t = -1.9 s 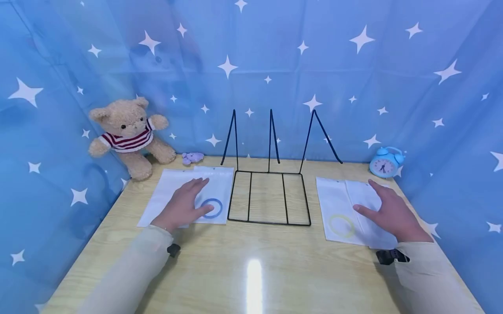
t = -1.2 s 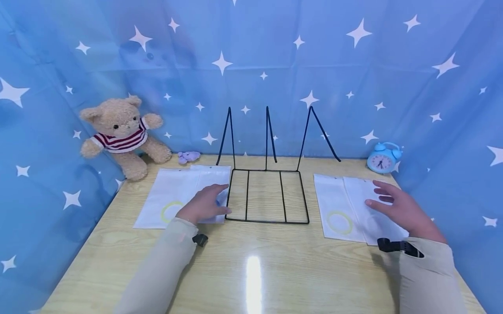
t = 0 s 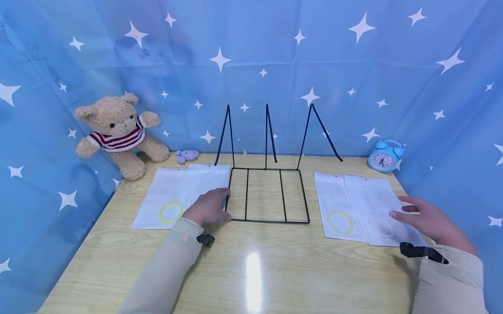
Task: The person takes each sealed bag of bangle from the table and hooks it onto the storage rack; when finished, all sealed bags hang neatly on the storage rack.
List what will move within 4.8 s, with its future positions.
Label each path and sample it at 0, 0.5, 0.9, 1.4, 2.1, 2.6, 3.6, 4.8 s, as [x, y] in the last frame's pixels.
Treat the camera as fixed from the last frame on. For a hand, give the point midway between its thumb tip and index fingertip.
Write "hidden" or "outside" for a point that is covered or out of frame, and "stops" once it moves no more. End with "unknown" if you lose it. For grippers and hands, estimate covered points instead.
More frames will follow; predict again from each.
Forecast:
sealed bag with white bangle: [379, 210] [379, 210] [379, 210] [379, 210] [378, 209] [376, 209] [375, 205] [366, 190]
right hand: [404, 206] [406, 209] [409, 213] [412, 220] [410, 216] [409, 214] [411, 209] [395, 192]

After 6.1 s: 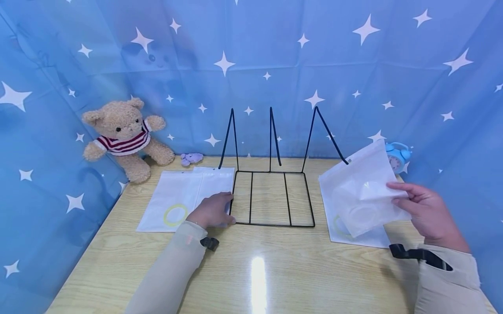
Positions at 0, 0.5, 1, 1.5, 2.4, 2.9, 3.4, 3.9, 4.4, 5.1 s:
sealed bag with white bangle: [366, 190] [364, 190] [365, 191] [366, 191] [364, 189] [363, 188] [358, 187] [350, 189] [343, 191] [339, 191]
right hand: [395, 193] [394, 193] [395, 193] [397, 193] [396, 192] [395, 193] [391, 193] [384, 199] [372, 205] [365, 207]

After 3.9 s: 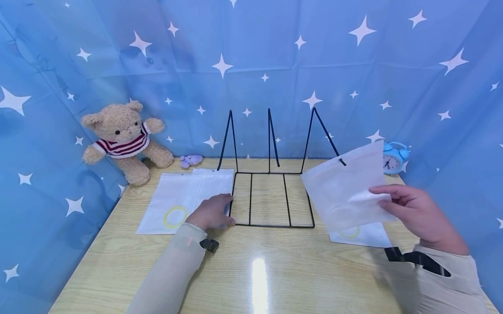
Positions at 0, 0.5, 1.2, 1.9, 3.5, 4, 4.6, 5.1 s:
sealed bag with white bangle: [349, 188] [342, 191] [338, 191] [335, 188] [331, 185] [329, 180] [330, 179] [330, 175]
right hand: [382, 198] [371, 204] [364, 207] [362, 202] [354, 206] [353, 202] stops

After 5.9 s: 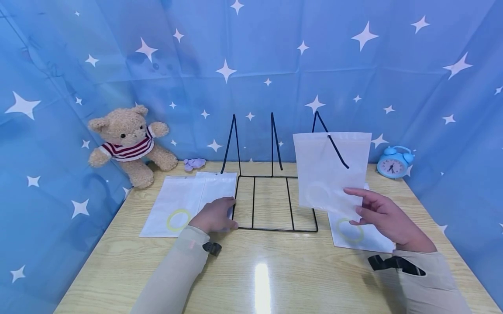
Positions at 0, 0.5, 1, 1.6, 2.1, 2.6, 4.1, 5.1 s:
sealed bag with white bangle: [332, 173] [330, 169] [328, 165] [325, 158] [323, 156] [322, 155] [319, 148] [319, 148]
right hand: [356, 199] [357, 197] [355, 196] [352, 194] [350, 191] [348, 191] [350, 197] [368, 208]

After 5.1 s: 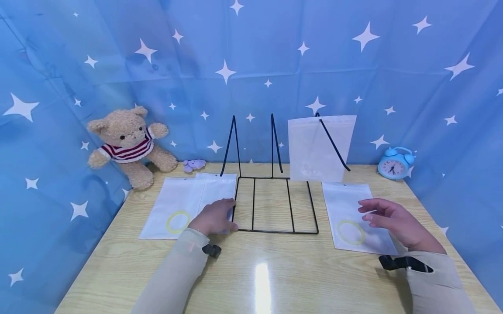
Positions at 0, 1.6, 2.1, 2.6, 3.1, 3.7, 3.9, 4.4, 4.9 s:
right hand: [369, 209] [379, 222] [382, 224] [383, 224] [384, 226] [386, 230] [386, 231] stops

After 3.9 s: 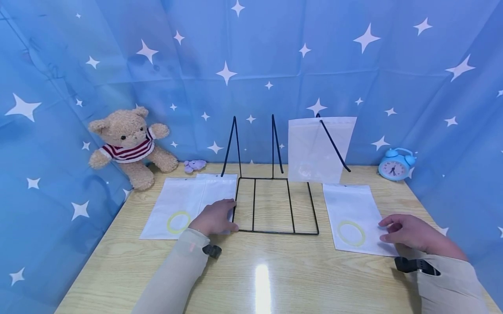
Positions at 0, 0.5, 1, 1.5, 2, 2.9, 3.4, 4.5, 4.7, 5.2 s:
right hand: [386, 232] [385, 234] [384, 235] [383, 236] [382, 234] [383, 232] [383, 228] [383, 221] stops

